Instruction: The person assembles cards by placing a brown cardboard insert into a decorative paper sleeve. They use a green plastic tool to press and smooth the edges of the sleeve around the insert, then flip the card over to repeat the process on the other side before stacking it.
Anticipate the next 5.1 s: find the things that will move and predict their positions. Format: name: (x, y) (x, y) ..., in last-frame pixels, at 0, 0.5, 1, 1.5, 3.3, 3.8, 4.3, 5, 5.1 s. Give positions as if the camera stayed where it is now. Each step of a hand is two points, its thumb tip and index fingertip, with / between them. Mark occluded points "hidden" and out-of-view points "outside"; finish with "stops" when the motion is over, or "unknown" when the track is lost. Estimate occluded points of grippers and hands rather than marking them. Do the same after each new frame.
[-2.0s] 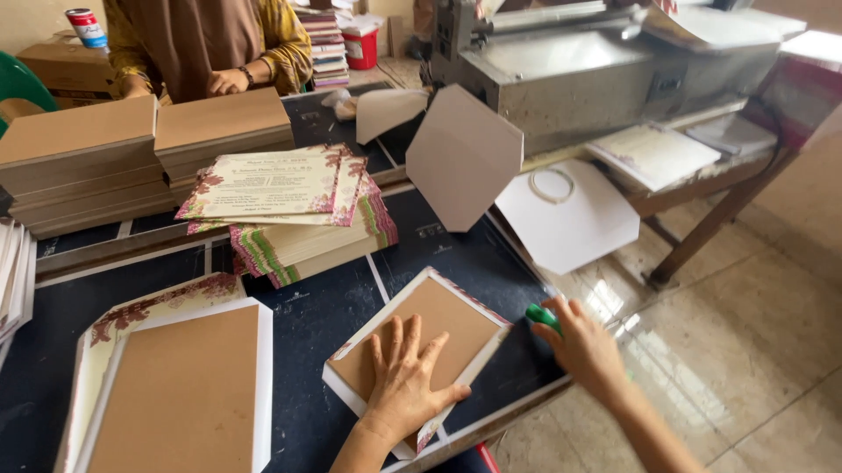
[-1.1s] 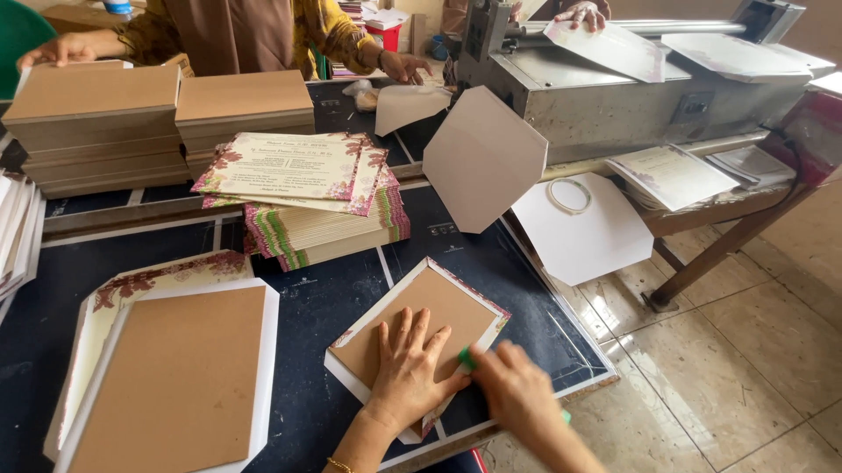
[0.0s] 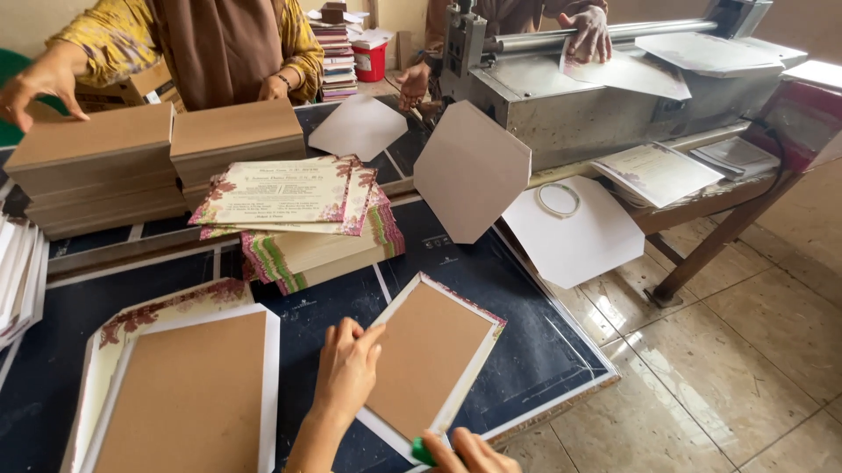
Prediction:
green plastic smoothing tool: (426, 451) (552, 456) (565, 354) (515, 407) (497, 411) (490, 447) outside (407, 384) (376, 351)
floral card with cardboard insert: (424, 363) (450, 396) (423, 360) (421, 350) (426, 350) (426, 345) (434, 367) (415, 380) (414, 381)
left hand: (377, 350)/(384, 326) (461, 442)/(463, 446) (483, 416)/(462, 359) (469, 403)/(454, 351) unknown
right hand: (428, 455)/(428, 428) (530, 447)/(519, 434) (536, 367)/(545, 346) (496, 393)/(487, 363) (458, 409)/(455, 382) outside/(452, 418) outside/(471, 456) (372, 406)/(355, 398) (340, 370)/(324, 357)

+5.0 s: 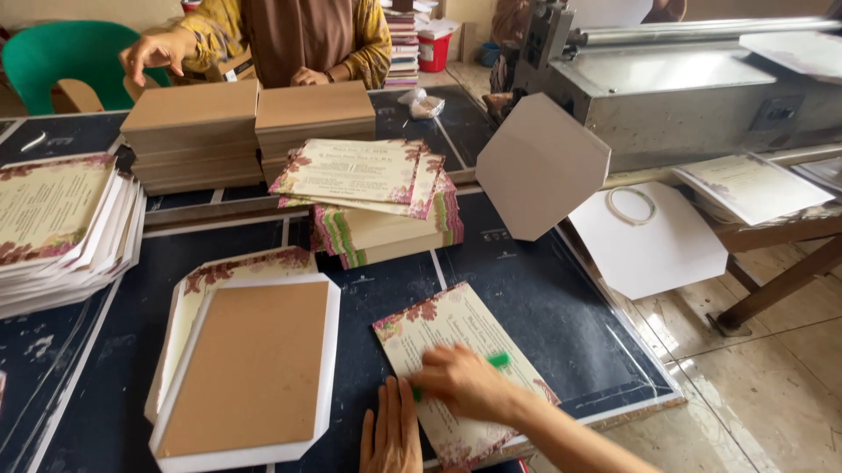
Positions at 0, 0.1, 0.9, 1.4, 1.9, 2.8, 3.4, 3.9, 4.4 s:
green plastic smoothing tool: (460, 376) (431, 340) (558, 415) (569, 440) (465, 270) (625, 405) (565, 384) (565, 369) outside
floral card with cardboard insert: (463, 374) (461, 375) (467, 381) (408, 395) (375, 205) stops
floral card with cardboard insert: (251, 367) (251, 367) (251, 367) (251, 367) (251, 366) (448, 352) (446, 354) (447, 355) (462, 370)
left hand: (440, 428)/(403, 382) (480, 470)/(401, 381) (465, 388)/(430, 301) (327, 384)/(330, 386) (339, 347)/(312, 342) (513, 378)/(508, 352) (487, 420)/(483, 367) (463, 436)/(463, 386) (412, 371)/(416, 343)
right hand: (424, 392)/(409, 382) (395, 353)/(381, 338) (528, 415)/(512, 386) (535, 459)/(557, 445) (427, 236)/(448, 262) (586, 386)/(579, 358) (532, 372)/(519, 348) (541, 353)/(533, 331) (486, 468)/(485, 431)

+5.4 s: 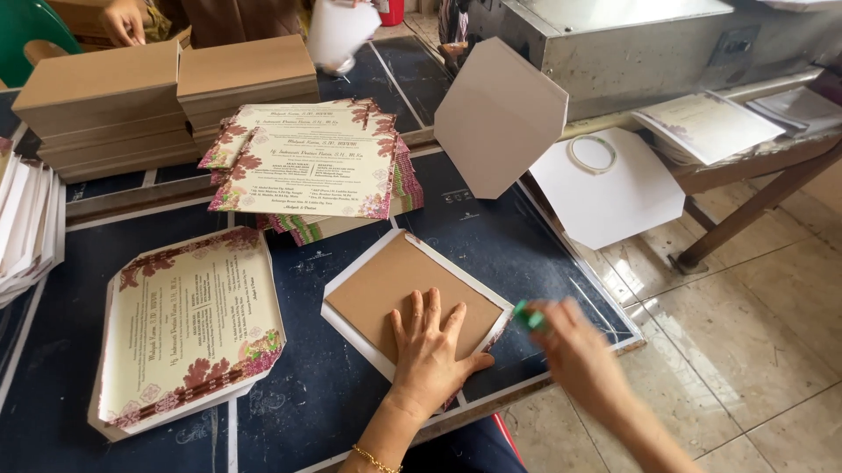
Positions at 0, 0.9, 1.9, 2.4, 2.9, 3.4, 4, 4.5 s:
green plastic smoothing tool: (546, 328) (519, 380) (571, 395) (575, 295) (513, 361) (487, 385) (491, 437) (547, 374)
floral card with cardboard insert: (416, 310) (416, 310) (445, 362) (424, 325) (422, 316) (420, 316) (431, 325) (444, 337)
left hand: (493, 357)/(461, 304) (456, 379)/(452, 334) (456, 414)/(460, 410) (481, 354)/(454, 295) (478, 346)/(451, 292) (438, 390)/(428, 337) (377, 320)/(380, 293) (480, 432)/(464, 407)
right hand: (541, 330)/(528, 305) (503, 372)/(474, 343) (538, 403)/(537, 385) (554, 290)/(552, 278) (500, 359)/(474, 324) (474, 383)/(452, 352) (447, 451)/(454, 390) (524, 393)/(519, 367)

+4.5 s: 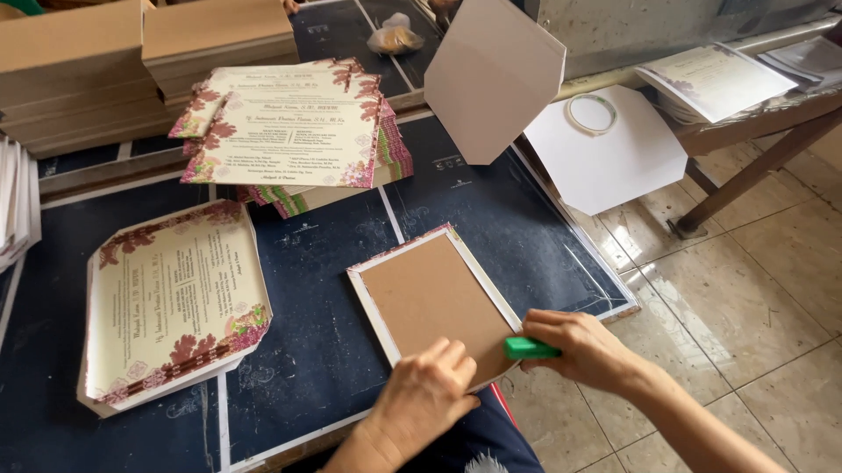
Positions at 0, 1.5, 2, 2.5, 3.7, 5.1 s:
green plastic smoothing tool: (542, 348) hidden hidden (362, 306) (542, 268) (569, 288)
floral card with cardboard insert: (437, 313) (422, 288) (377, 312) (418, 323) (369, 226) (280, 128)
floral card with cardboard insert: (175, 302) (175, 302) (175, 302) (175, 302) (175, 302) (432, 362)
left hand: (475, 406)/(458, 383) (508, 352)/(473, 307) (364, 393)/(334, 336) (353, 400)/(316, 340) (286, 201)/(297, 219) (349, 290)/(354, 287)
right hand: (519, 367)/(515, 342) (397, 445)/(380, 420) unknown

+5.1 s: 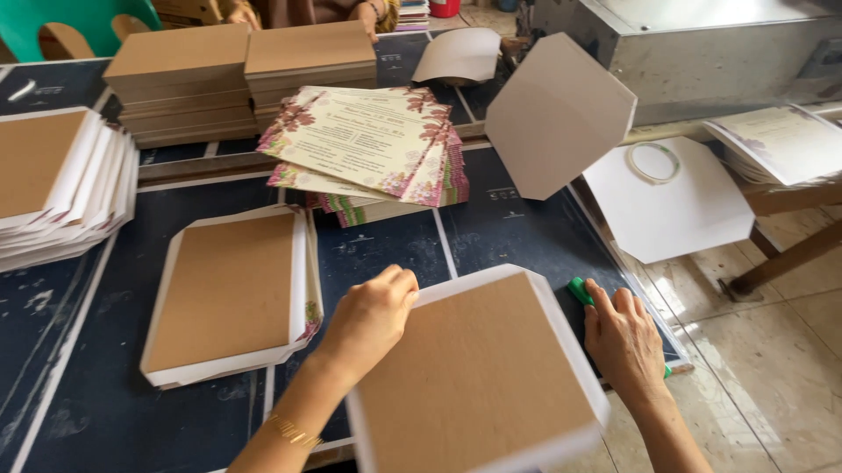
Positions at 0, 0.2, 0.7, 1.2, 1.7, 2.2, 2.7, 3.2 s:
green plastic smoothing tool: (616, 327) (625, 326) (567, 343) (549, 353) (546, 334) (526, 453) (558, 383) (578, 366)
floral card with cardboard insert: (471, 381) (466, 368) (434, 322) (438, 324) (434, 331) (458, 344) (456, 332) (448, 301)
left hand: (403, 298)/(408, 296) (490, 384)/(480, 350) (490, 370)/(471, 344) (462, 396)/(459, 340) (412, 390)/(430, 354) (423, 369)/(415, 337) (492, 444)/(474, 397) (508, 355)/(485, 302)
right hand: (591, 311)/(590, 283) (598, 310)/(599, 280) (559, 354)/(552, 321) (515, 345)/(513, 318) (526, 342)/(526, 310) (485, 447)/(491, 414) (536, 411)/(542, 386) (552, 358)/(534, 329)

